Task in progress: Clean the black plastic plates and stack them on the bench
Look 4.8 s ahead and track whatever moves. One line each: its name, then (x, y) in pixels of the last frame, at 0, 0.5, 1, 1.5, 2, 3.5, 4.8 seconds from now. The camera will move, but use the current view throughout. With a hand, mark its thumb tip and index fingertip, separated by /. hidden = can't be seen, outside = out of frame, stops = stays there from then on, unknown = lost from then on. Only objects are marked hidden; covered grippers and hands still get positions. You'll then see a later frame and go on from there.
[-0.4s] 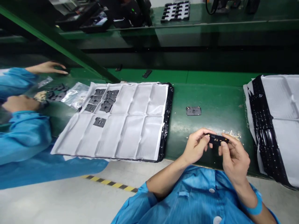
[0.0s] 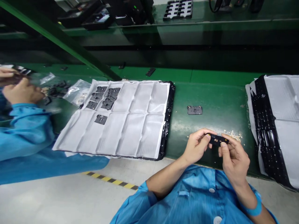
black plastic plate: (217, 140) (215, 141) (216, 144) (216, 144) (217, 145) (210, 147) (196, 113)
left hand: (213, 134)/(217, 136) (209, 133)/(214, 136) (213, 138)/(217, 141) (211, 139)/(217, 141) (212, 140)/(218, 143) (206, 142)/(206, 145) (179, 75)/(174, 71)
right hand: (222, 144)/(221, 136) (220, 144)/(218, 138) (224, 143)/(220, 142) (225, 144)/(220, 143) (226, 143)/(221, 143) (217, 143)/(213, 148) (212, 142)/(209, 136)

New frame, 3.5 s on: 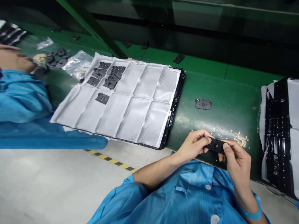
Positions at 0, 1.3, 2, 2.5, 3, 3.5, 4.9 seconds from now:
black plastic plate: (216, 146) (205, 108) stops
black plastic plate: (179, 58) hidden (261, 134) (256, 151) (252, 141) (243, 140) (239, 137)
left hand: (213, 140)/(212, 143) (192, 64)/(186, 59) (221, 121)/(216, 122) (216, 141)/(209, 147) (217, 141)/(213, 148) (215, 142)/(210, 148) (215, 141)/(210, 147)
right hand: (224, 143)/(218, 146) (217, 140)/(215, 134) (231, 135)/(224, 127) (225, 141)/(222, 136) (228, 139)/(221, 137) (226, 139)/(218, 138) (226, 138)/(217, 139)

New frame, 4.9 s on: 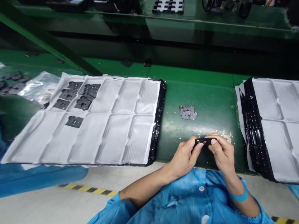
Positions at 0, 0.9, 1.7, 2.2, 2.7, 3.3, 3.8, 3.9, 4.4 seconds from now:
black plastic plate: (206, 141) (204, 139) (201, 140) (202, 140) (201, 138) (207, 135) (211, 138) stops
left hand: (202, 144)/(198, 151) (197, 139)/(194, 150) (194, 134)/(197, 142) (195, 139)/(198, 143) (199, 134)/(201, 137) (207, 135)/(206, 136) (209, 136)/(203, 144) stops
right hand: (211, 139)/(204, 142) (210, 141)/(207, 146) (206, 146)/(199, 142) (207, 144)/(202, 145) (208, 138)/(203, 140) (214, 139)/(210, 130) (220, 137)/(213, 135) stops

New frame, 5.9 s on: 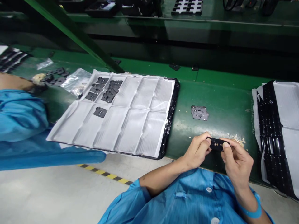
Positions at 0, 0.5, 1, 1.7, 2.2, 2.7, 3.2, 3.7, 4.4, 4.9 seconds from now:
black plastic plate: (217, 144) (216, 144) (216, 146) (212, 147) (201, 125) (200, 120) stops
black plastic plate: (175, 67) (175, 67) (175, 67) (175, 67) (175, 67) (175, 67) (194, 57) (224, 72) hidden hidden
left hand: (212, 138)/(210, 147) (207, 137)/(207, 146) (210, 141)/(207, 152) (205, 142)/(205, 151) (198, 124)/(197, 127) (191, 111)/(190, 109) (196, 72)/(197, 64) (206, 79)/(205, 81) (226, 143)/(218, 141) (223, 150)/(215, 152)
right hand: (224, 144)/(219, 142) (221, 145)/(216, 141) (222, 141)/(218, 144) (217, 143)/(214, 145) (214, 142)/(214, 132) (215, 142)/(213, 136) (218, 143)/(214, 142) (220, 139)/(214, 137) (234, 151)/(224, 149) (227, 150)/(219, 148)

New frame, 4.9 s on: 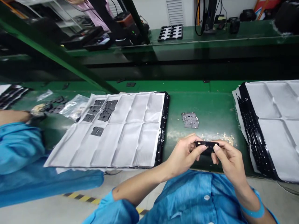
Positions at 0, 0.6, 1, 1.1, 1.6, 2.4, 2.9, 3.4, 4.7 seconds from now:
black plastic plate: (206, 146) (206, 144) (204, 143) (204, 142) (201, 139) (198, 136) (194, 135) (186, 137) (185, 134)
left hand: (208, 146)/(203, 150) (207, 148)/(206, 152) (208, 146)/(206, 151) (207, 146)/(205, 151) (206, 145)/(205, 149) (204, 143)/(203, 148) (201, 141)/(202, 146) (196, 137)/(201, 145) (200, 136)/(203, 139)
right hand: (213, 146)/(208, 147) (214, 144)/(209, 147) (214, 144)/(208, 149) (213, 144)/(208, 149) (213, 143)/(207, 146) (211, 142)/(206, 146) (210, 145)/(206, 144) (208, 143)/(205, 148) (209, 140)/(205, 143)

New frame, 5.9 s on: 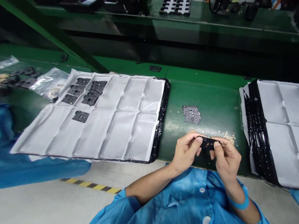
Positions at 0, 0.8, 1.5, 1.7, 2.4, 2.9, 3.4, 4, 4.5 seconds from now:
black plastic plate: (208, 144) (207, 144) (204, 144) (201, 145) (202, 143) (199, 141) (193, 117) (191, 120) (191, 120)
black plastic plate: (156, 68) (156, 68) (156, 68) (156, 68) (156, 68) (156, 68) (156, 68) (156, 68) (182, 69)
left hand: (204, 136)/(206, 142) (202, 141)/(207, 144) (197, 138)/(201, 145) (194, 139)/(198, 145) (198, 138)/(193, 148) (194, 138)/(192, 142) (188, 119)/(188, 116) (184, 100)/(185, 95) (181, 77)/(179, 69)
right hand: (215, 142)/(210, 141) (215, 140)/(210, 143) (209, 141)/(206, 141) (206, 146)/(203, 142) (208, 142)/(205, 139) (203, 145)/(201, 138) (206, 146)/(204, 141) (212, 144)/(203, 141) (215, 143)/(207, 140)

